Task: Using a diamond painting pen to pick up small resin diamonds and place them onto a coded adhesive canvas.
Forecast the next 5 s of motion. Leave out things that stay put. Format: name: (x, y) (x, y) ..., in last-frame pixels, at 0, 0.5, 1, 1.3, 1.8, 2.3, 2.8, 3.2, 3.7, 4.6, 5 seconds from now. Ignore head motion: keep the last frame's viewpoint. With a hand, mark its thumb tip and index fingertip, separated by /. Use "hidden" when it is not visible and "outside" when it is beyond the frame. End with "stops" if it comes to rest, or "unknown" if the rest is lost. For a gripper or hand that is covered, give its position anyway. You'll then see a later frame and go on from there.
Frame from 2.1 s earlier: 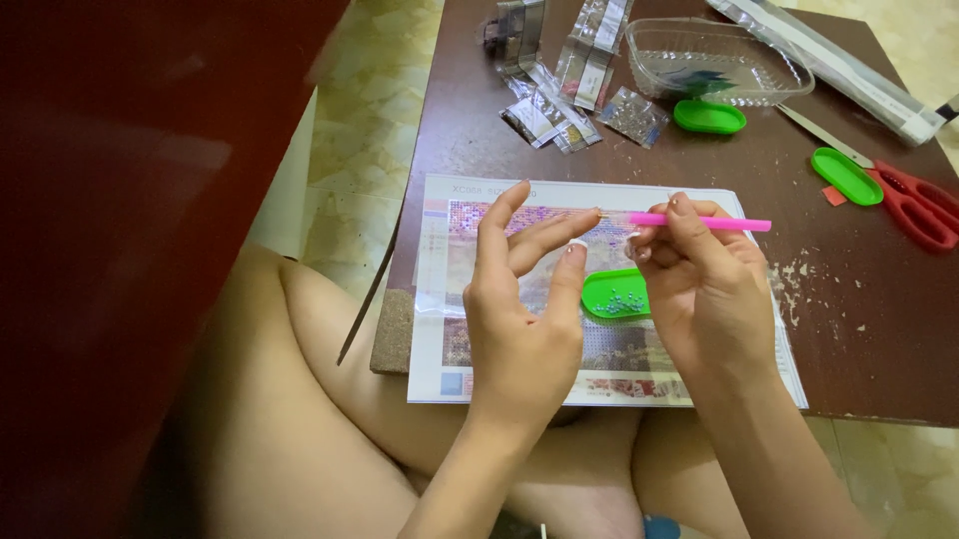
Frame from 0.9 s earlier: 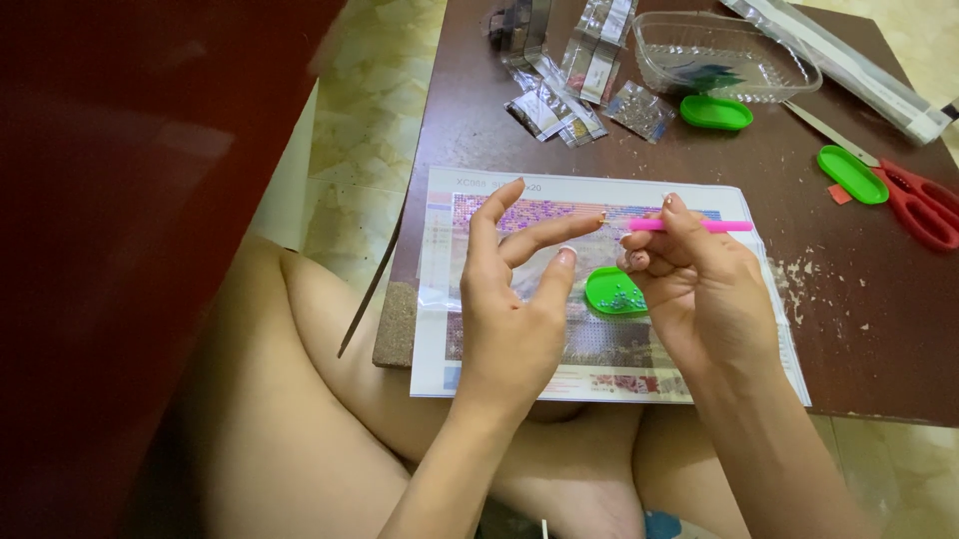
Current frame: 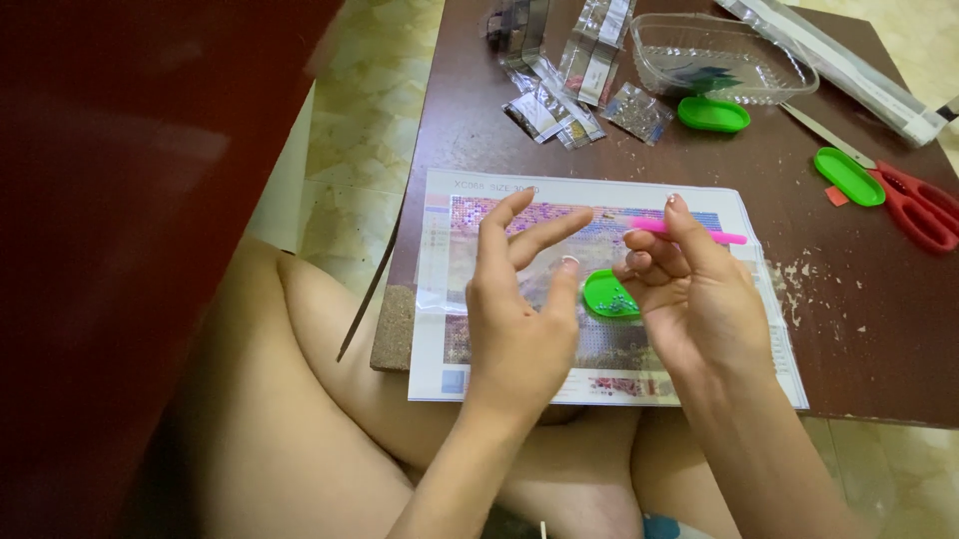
pink diamond painting pen: (677, 229) (671, 235) (685, 230) (690, 231) (674, 236) (671, 238) (670, 234) (677, 233) (664, 228) (652, 228) (697, 225)
left hand: (565, 273)/(534, 195) (560, 275)/(534, 194) (556, 287)/(569, 199) (561, 280)/(537, 205) (581, 262)/(518, 198) (578, 252)/(519, 197) (581, 260)/(558, 225) (545, 243)/(527, 196) (565, 257)/(532, 199) (577, 256)/(573, 247) (549, 244)/(549, 235)
right hand: (683, 209)/(663, 219) (673, 210)/(653, 229) (679, 207)/(668, 225) (689, 207)/(673, 219) (672, 223)/(649, 229) (672, 223)/(647, 234) (675, 218)/(652, 228) (674, 214)/(656, 222) (652, 211)/(641, 223) (648, 218)/(634, 223) (689, 220)/(675, 220)

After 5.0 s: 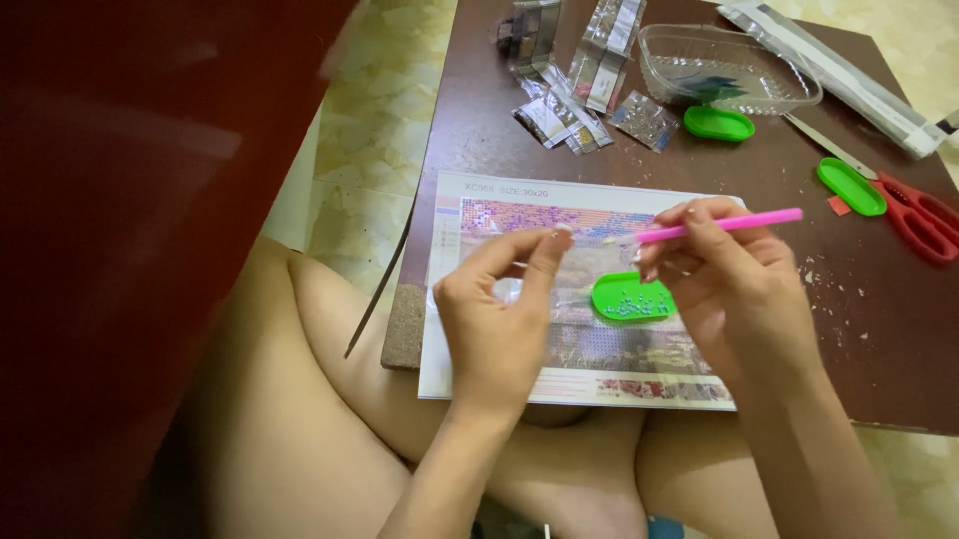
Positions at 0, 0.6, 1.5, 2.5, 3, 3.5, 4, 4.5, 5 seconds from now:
pink diamond painting pen: (710, 226) (756, 257) (752, 250) (761, 255) (749, 281) (736, 286) (748, 252) (689, 218) (687, 219)
left hand: (563, 243)/(563, 233) (463, 205)/(400, 187) (500, 251)/(474, 194) (500, 245)/(497, 217) (501, 244)/(500, 214) (501, 245)/(500, 215) stops
right hand: (702, 221)/(689, 221) (726, 241)/(714, 232) (726, 234)/(708, 229) (734, 237)/(718, 235) (711, 269)/(706, 274) (699, 278)/(695, 289) (705, 237)/(703, 243) (652, 203)/(646, 220) (651, 207)/(645, 224)

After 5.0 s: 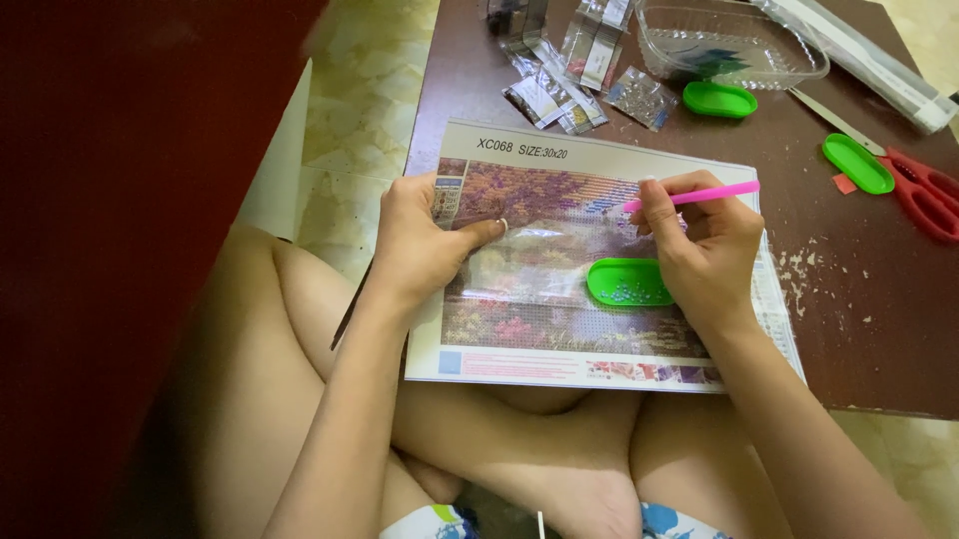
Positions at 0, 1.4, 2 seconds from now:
pink diamond painting pen: (685, 198) (723, 198) (801, 351)
right hand: (648, 186)/(643, 203) (680, 185)/(680, 174) (777, 310)/(780, 294)

